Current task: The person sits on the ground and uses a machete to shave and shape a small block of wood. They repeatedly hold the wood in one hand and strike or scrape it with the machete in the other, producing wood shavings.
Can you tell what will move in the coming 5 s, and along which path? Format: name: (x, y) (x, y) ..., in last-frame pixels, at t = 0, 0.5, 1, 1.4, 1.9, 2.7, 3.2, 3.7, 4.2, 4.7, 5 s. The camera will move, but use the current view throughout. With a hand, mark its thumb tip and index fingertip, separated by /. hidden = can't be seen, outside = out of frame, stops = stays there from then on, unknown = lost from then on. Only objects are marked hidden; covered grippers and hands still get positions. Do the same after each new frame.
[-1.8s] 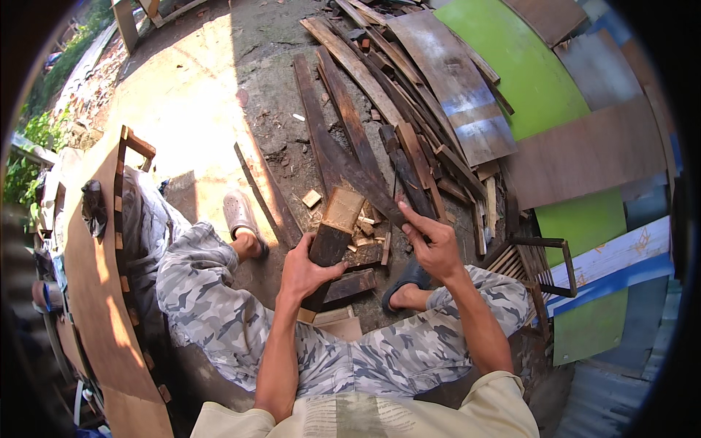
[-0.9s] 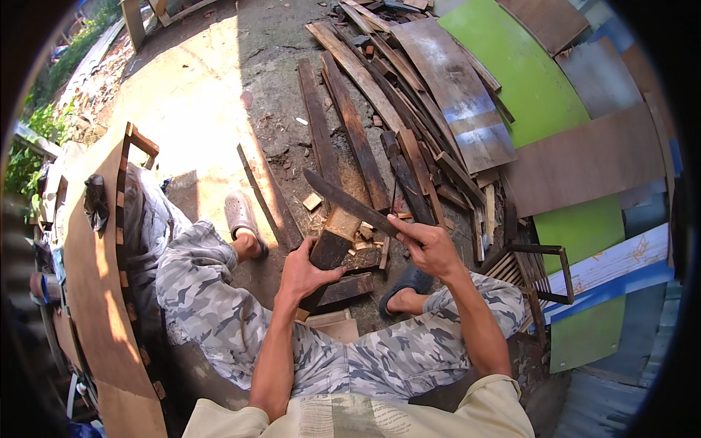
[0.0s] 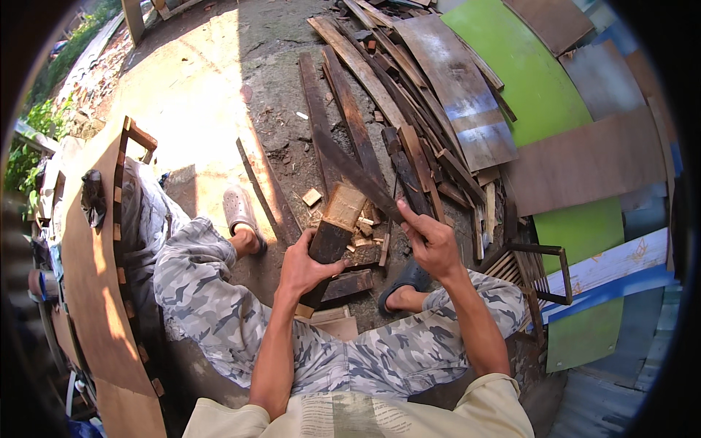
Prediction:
machete with wooden handle: (380, 197) (380, 198) (370, 203) (401, 173) (420, 186) (428, 194) (391, 204) (406, 198) (370, 225) (367, 224) (374, 220)
dark wood block with pale carved ends: (326, 247) (327, 247) (326, 248) (312, 229) (324, 235) (330, 240) (335, 230) (333, 242) stops
left hand: (344, 263)/(321, 237) (344, 264)/(320, 236) (344, 262)/(322, 235) (328, 243)/(303, 220) (320, 249)/(316, 233) (330, 252)/(322, 220) (335, 235)/(327, 197) (352, 262)/(327, 232) (352, 259)/(324, 231) (350, 259)/(326, 226) (355, 253)/(325, 223)
right hand: (403, 230)/(394, 202) (400, 234)/(388, 208) (392, 245)/(379, 219) (420, 213)/(420, 187) (437, 220)/(440, 195) (442, 219)/(445, 200) (421, 229)/(423, 216) (422, 238)/(424, 211) (403, 249)/(399, 225) (398, 251)/(393, 227) (408, 245)/(405, 227)

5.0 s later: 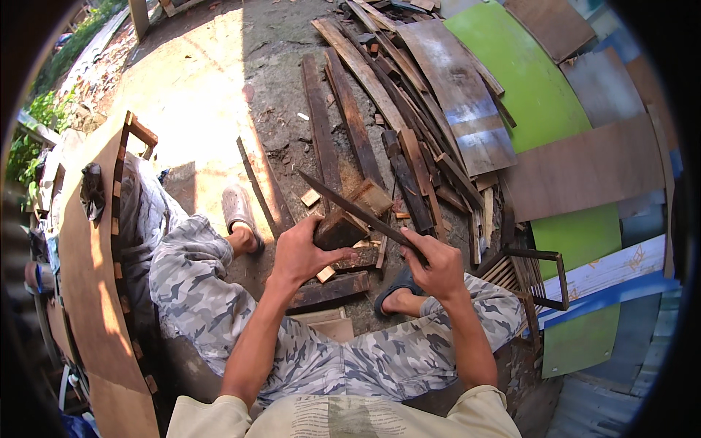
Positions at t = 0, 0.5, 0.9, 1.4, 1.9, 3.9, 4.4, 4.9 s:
machete with wooden handle: (372, 221) (372, 212) (368, 211) (354, 218) (354, 222) (393, 210) (401, 201) (424, 190)
dark wood block with pale carved ends: (332, 238) (330, 235) (329, 233) (325, 235) (325, 240) (359, 258) (363, 256) (361, 251)
left hand: (353, 254)/(324, 223) (348, 253)/(320, 226) (350, 252)/(318, 230) (346, 251)/(319, 229) (343, 251)/(318, 230) (362, 252)/(361, 242) (379, 249)/(367, 229) (379, 255)/(364, 232)
right hand: (406, 248)/(403, 229) (395, 248)/(397, 230) (391, 251)/(390, 230) (388, 251)/(386, 231) (384, 250)/(382, 230) (379, 250)/(398, 226) (385, 237)/(404, 216) (405, 217)/(415, 207)

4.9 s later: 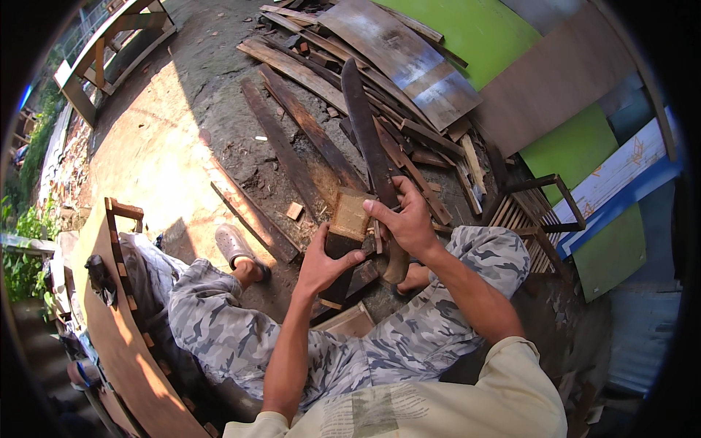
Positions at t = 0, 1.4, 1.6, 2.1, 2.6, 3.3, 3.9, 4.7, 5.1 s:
machete with wooden handle: (377, 168) (343, 216) (352, 178) (340, 192) (334, 216) (335, 213) (335, 210) (331, 205) (335, 202)
dark wood block with pale carved ends: (343, 246) (325, 266) (324, 262) (325, 262) (323, 264) stops
left hand: (358, 245)/(342, 227) (349, 243)/(323, 236) (349, 243)/(322, 235) (350, 242)/(322, 235) (344, 242)/(317, 232) (345, 240)/(317, 233) (333, 237)/(307, 231) (339, 235)/(317, 230) (339, 238)/(317, 230)
right hand: (366, 201)/(376, 187) (365, 227)/(372, 219) (371, 205)/(376, 200) (375, 216)/(368, 194) (361, 230)/(350, 210) (365, 225)/(353, 205) (369, 224)/(358, 205) (362, 219)/(349, 199) (368, 216)/(354, 196)

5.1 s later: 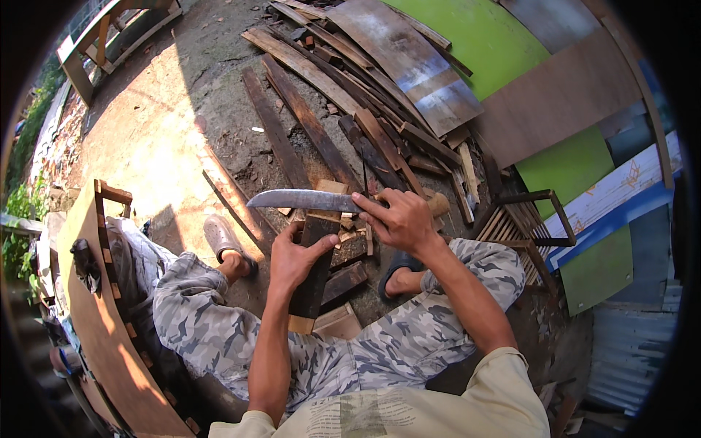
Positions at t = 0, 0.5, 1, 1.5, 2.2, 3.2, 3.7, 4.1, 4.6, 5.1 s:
machete with wooden handle: (333, 201) (348, 205) (497, 133) (353, 205) (349, 204) (358, 178) (338, 203) (355, 204) (412, 147) (343, 215)
dark wood block with pale carved ends: (313, 260) (321, 260) (232, 243) (313, 255) (326, 261) (293, 256) (318, 262) (321, 263) (268, 252) (319, 270)
left hand: (335, 239)/(311, 229) (343, 239)/(315, 231) (234, 213)/(226, 214) (334, 234)/(313, 222) (347, 239)/(320, 228) (306, 231)/(292, 228) (333, 240)/(313, 232) (338, 241)/(317, 238) (276, 222)/(264, 223) (338, 250)/(317, 240)
right hand: (365, 218)/(354, 197) (378, 218)/(369, 197) (510, 162)/(511, 155) (383, 230)/(397, 207) (365, 222)/(399, 215) (375, 201)/(407, 200) (353, 221)/(389, 211) (369, 218)/(403, 208) (429, 173)/(452, 192) (357, 233)/(395, 225)

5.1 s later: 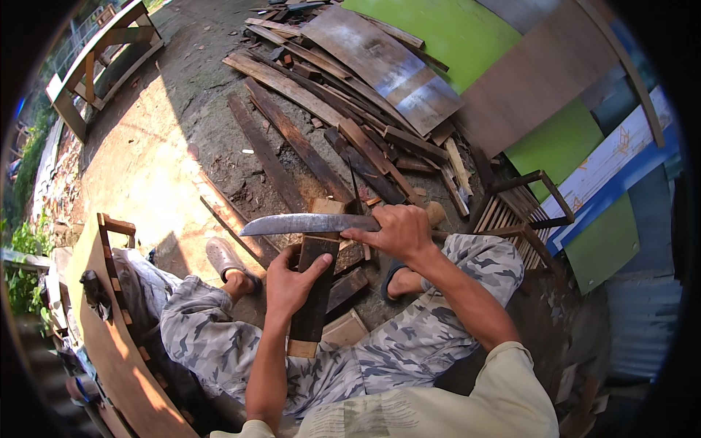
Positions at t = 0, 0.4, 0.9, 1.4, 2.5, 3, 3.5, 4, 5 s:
machete with wooden handle: (330, 223) (337, 218) (398, 151) (328, 224) (438, 127) (342, 230) (330, 229) (431, 126) (318, 227)
dark wood block with pale carved ends: (313, 279) (317, 278) (266, 283) (305, 281) (267, 304) (304, 283) (316, 284) (282, 297) (323, 278)
left hand: (328, 257)/(309, 251) (330, 256)/(310, 251) (272, 258)/(262, 256) (317, 258)/(299, 253) (272, 278)/(264, 274) (313, 263)/(300, 256) (328, 266)/(310, 257) (286, 275)/(279, 267) (337, 260)/(312, 247)
right hand: (345, 239)/(384, 227) (351, 230)/(385, 216) (418, 172)/(443, 189) (344, 240)/(382, 228) (448, 145)/(470, 167) (359, 245)/(398, 235) (345, 240)/(384, 229) (441, 148)/(463, 172) (337, 242)/(378, 229)

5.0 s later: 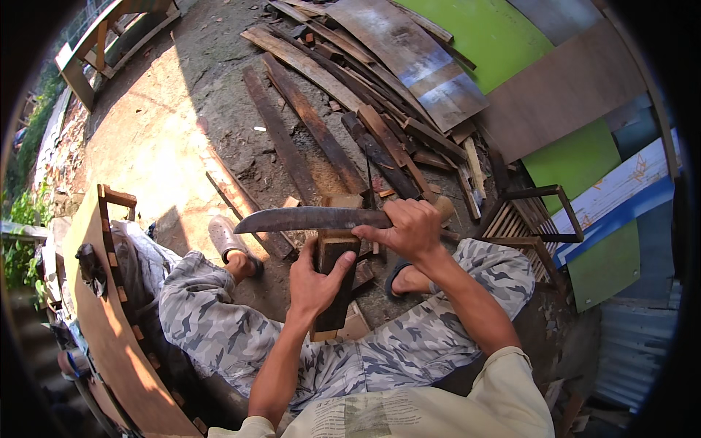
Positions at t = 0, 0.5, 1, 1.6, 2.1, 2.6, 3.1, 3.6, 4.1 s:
machete with wooden handle: (334, 218) (433, 143) (330, 203) (324, 215) (347, 209) (364, 167) (321, 207) (335, 200) (341, 178)
dark wood block with pale carved ends: (334, 272) (294, 272) (330, 266) (342, 273) (340, 276) (301, 263) (330, 272) (334, 272) (300, 265)
left hand: (351, 255)/(324, 238) (292, 253)/(284, 242) (340, 246)/(318, 233) (354, 252)/(330, 239) (349, 248)/(327, 241) (299, 235)/(291, 226) (340, 248)/(321, 236) (337, 245)/(318, 235) (291, 237)/(286, 224)
right hand: (353, 235)/(396, 225) (438, 158)/(462, 184) (352, 224)/(390, 216) (343, 232)/(383, 221) (363, 217)/(396, 209) (384, 195)/(414, 202) (340, 226)/(380, 216) (356, 212)/(392, 206) (364, 200)/(398, 203)

